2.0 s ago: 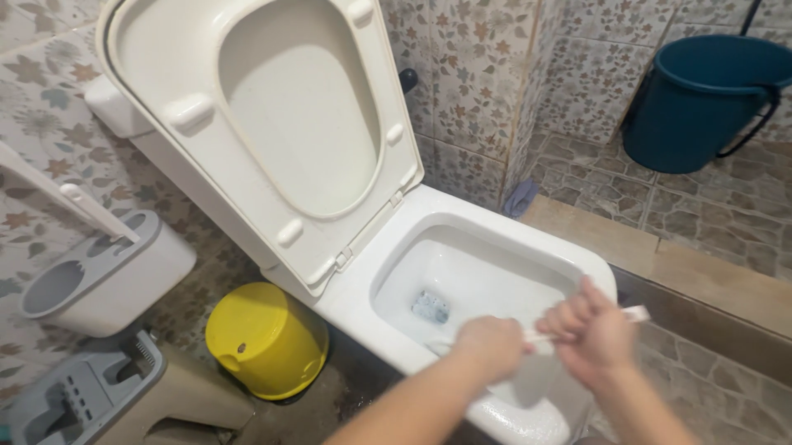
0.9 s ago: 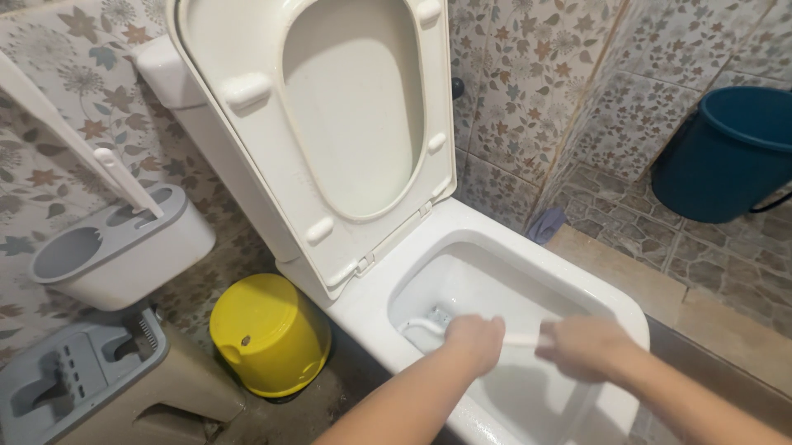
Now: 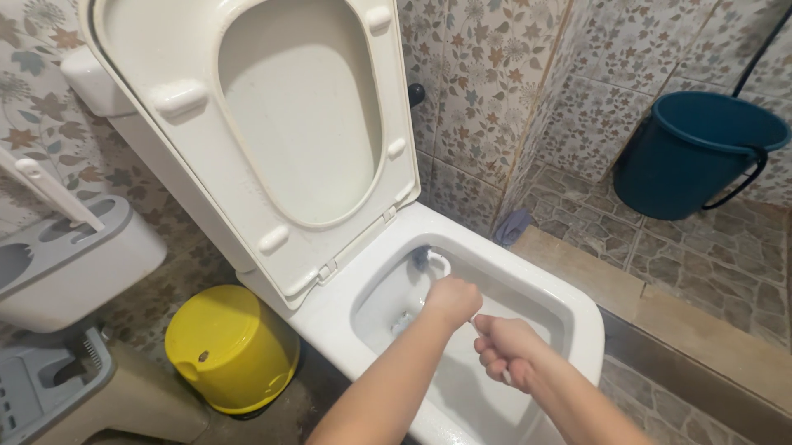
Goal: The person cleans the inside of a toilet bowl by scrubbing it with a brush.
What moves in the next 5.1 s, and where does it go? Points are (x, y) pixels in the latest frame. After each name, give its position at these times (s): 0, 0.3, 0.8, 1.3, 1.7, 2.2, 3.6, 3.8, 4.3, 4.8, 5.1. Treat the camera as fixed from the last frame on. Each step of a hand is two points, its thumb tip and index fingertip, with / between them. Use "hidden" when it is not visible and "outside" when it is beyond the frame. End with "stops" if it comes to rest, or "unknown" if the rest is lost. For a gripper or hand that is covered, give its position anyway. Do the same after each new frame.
white toilet brush with dark bristles: (465, 311) (559, 361) (500, 314) (495, 298) (615, 346) outside (507, 413) (468, 394) (445, 372) (498, 290) (563, 318)
left hand: (456, 306)/(458, 307) (564, 376)/(563, 373) (501, 312)/(499, 314) (502, 306)/(501, 306) (439, 284)/(443, 283) (402, 302)/(410, 279) (346, 302)/(360, 280) (347, 301)/(362, 278) (356, 303)/(368, 283) (369, 304)/(382, 284) (382, 311)/(398, 284)
right hand: (479, 320)/(477, 332) (582, 393)/(581, 413) (526, 338)/(518, 331) (536, 339)/(525, 320) (698, 387)/(651, 337) outside (550, 431)/(526, 412) (496, 412)/(478, 389) (466, 391)/(460, 374) (564, 326)/(521, 292) (643, 348)/(597, 321)

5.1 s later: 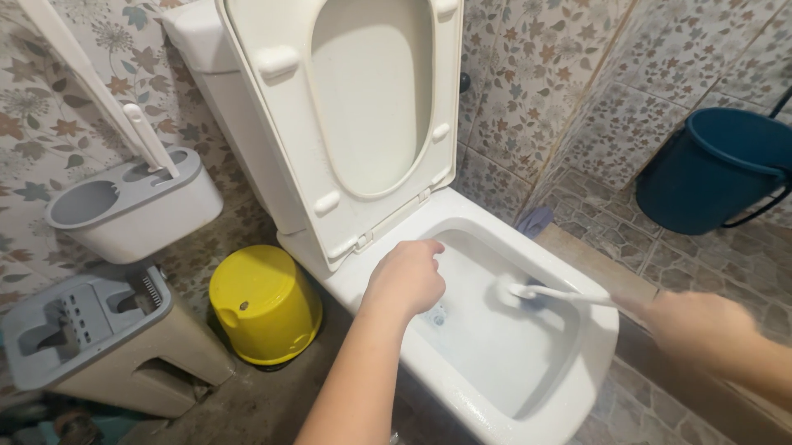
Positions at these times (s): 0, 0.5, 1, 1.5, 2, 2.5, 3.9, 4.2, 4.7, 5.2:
white toilet brush with dark bristles: (582, 298) (576, 292) (594, 321) (493, 332) (465, 337) (477, 321) (493, 317) (465, 316) (481, 306) (478, 270)
left hand: (427, 271)/(440, 250) (425, 282)/(440, 254) (438, 289)/(451, 266) (430, 295)/(441, 272) (402, 306)/(413, 280) (402, 297)/(411, 271) (395, 296)/(413, 268) (407, 292)/(418, 279) (443, 305)/(452, 277) (442, 291)/(458, 275)
right hand: (655, 328)/(613, 303) (640, 310)/(606, 292) (661, 355)/(636, 327) (543, 350)/(524, 339) (507, 369)/(485, 350) (501, 341)/(488, 322) (524, 311)/(532, 325) (486, 324)/(487, 327) (482, 308)/(483, 311) (493, 274)/(498, 279)

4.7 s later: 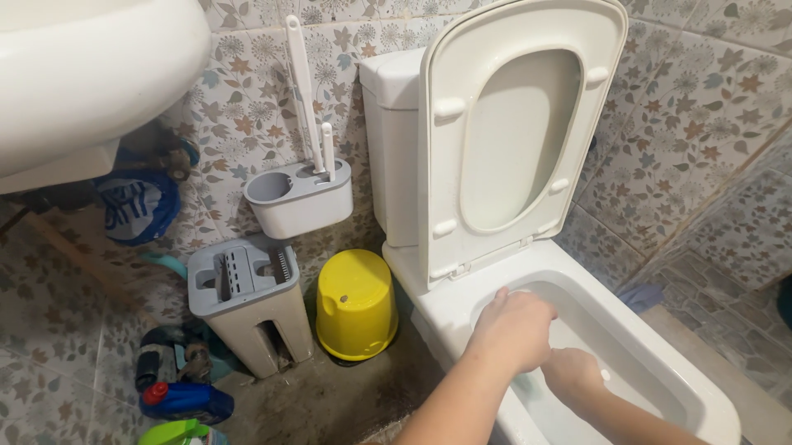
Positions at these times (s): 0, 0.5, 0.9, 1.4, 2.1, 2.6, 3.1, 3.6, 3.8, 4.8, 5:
white toilet brush with dark bristles: (559, 366) (568, 326) (563, 316) (559, 310) (538, 354) (563, 364) (568, 371) (560, 381) (548, 373) (560, 361) (544, 353)
left hand: (537, 344)/(550, 321) (539, 331)/(557, 321) (530, 332)/(533, 329) (529, 335)/(534, 328) (503, 312)/(520, 294) (494, 303)/(503, 296) (492, 306)/(498, 303) (499, 311)/(502, 309) (499, 312)/(503, 310) (513, 314)/(514, 313) (524, 326)/(522, 323)
right hand: (560, 368)/(561, 372) (584, 335)/(588, 342) (540, 325)/(545, 328) (530, 318)/(514, 299) (562, 354)/(562, 355) (600, 374)/(595, 372) (597, 372)/(597, 387) (586, 403)/(584, 391) (579, 394)/(575, 383) (580, 365)/(582, 369) (564, 357)/(567, 363)

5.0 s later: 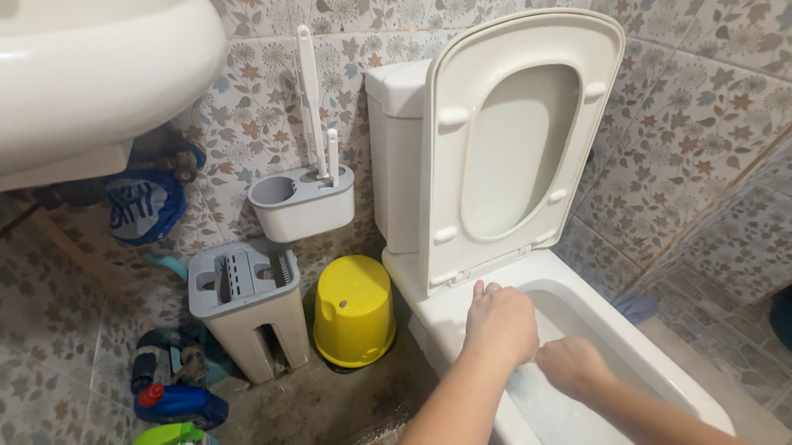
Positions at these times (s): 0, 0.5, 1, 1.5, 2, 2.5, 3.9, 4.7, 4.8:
white toilet brush with dark bristles: (538, 360) (568, 391) (552, 386) (543, 384) (575, 387) (539, 396) (530, 390) (579, 410) (562, 405)
left hand: (517, 330)/(516, 327) (510, 333)/(511, 335) (505, 333)/(509, 337) (506, 337)/(507, 340) (502, 328)/(505, 328) (502, 321)/(504, 321) (506, 329)/(507, 332) stops
right hand: (557, 364)/(560, 370) (589, 402)/(596, 407) (577, 392)/(584, 405) (563, 390)/(565, 395) (609, 397)/(612, 405) (557, 394)/(563, 409) (539, 372)/(533, 380) (606, 416)/(618, 427) (587, 409)/(605, 421)

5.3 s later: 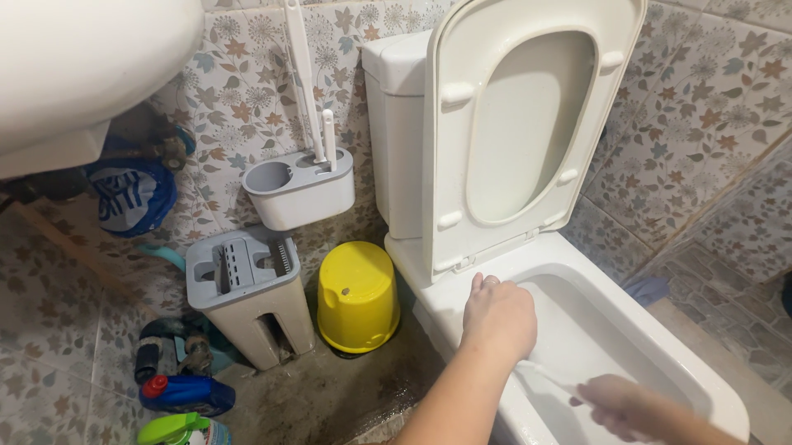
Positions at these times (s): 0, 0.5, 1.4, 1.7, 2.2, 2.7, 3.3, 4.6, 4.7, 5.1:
white toilet brush with dark bristles: (563, 384) (536, 373) outside (648, 425) (596, 396) (588, 421) (600, 389) outside outside (627, 444)
left hand: (516, 320)/(516, 321) (524, 318)/(524, 324) (598, 406)/(616, 386) (630, 426)/(645, 406) (594, 415)/(621, 424) (583, 425)/(595, 442) (612, 422)/(611, 416) outside outside outside
right hand: (594, 388)/(593, 399) (552, 392)/(552, 397) outside/(638, 444) (659, 406)/(646, 412) (679, 393)/(631, 416) (625, 404)/(604, 443) (585, 407)/(586, 431) outside outside outside

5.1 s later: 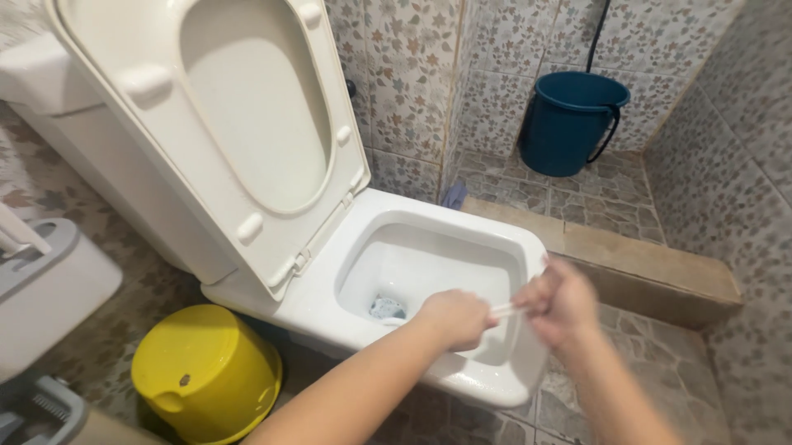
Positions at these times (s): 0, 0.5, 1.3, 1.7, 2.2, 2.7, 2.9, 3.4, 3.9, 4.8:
white toilet brush with dark bristles: (488, 314) (497, 326) (509, 319) (489, 324) (547, 263) (435, 304) (468, 296) (416, 301) (407, 313) (435, 294)
left hand: (493, 325)/(474, 330) (518, 336)/(495, 340) (518, 327)/(491, 336) (499, 335)/(470, 341) (418, 248)/(431, 236) (325, 247)/(326, 232) (329, 250)/(330, 235) (326, 245)/(324, 234) (346, 244)/(346, 232) (354, 238)/(353, 227)
right hand: (548, 259)/(551, 282) (567, 265)/(569, 297) (544, 290)/(532, 295) (493, 333)/(505, 330) (573, 279)/(582, 286) (470, 299)/(458, 297) (491, 295)/(495, 297) (432, 301)/(439, 303) (425, 312)/(432, 314) (451, 284)/(463, 286)

